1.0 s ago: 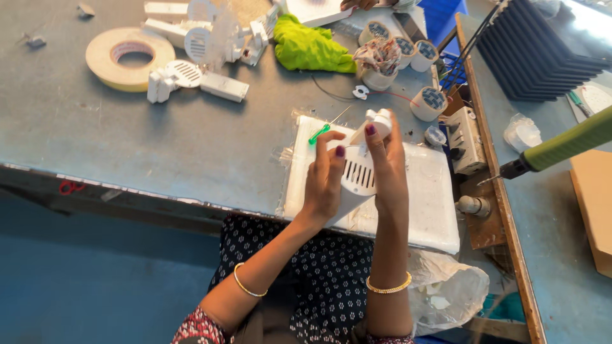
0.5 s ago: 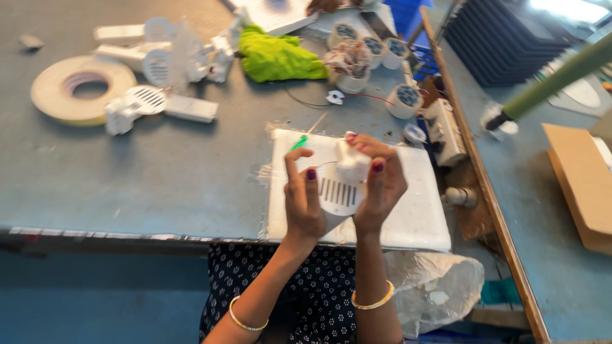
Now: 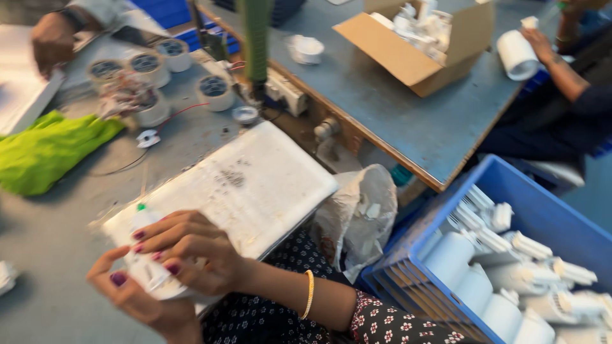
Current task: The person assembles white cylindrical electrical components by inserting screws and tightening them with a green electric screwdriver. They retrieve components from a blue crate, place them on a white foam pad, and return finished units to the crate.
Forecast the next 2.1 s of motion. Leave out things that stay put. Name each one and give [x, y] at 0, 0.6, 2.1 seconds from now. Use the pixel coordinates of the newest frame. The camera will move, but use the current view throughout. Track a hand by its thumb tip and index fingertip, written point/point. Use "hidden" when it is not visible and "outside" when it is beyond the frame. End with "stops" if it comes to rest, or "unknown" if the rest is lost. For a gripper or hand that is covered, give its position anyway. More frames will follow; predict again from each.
white cylindrical component with slotted end: [164, 272] [180, 279] [528, 300]
left hand: [123, 271]/[138, 253] [164, 268]/[152, 256] [173, 268]/[176, 266]
right hand: [169, 265]/[168, 267] [222, 312]/[221, 243] [581, 276]/[572, 276]

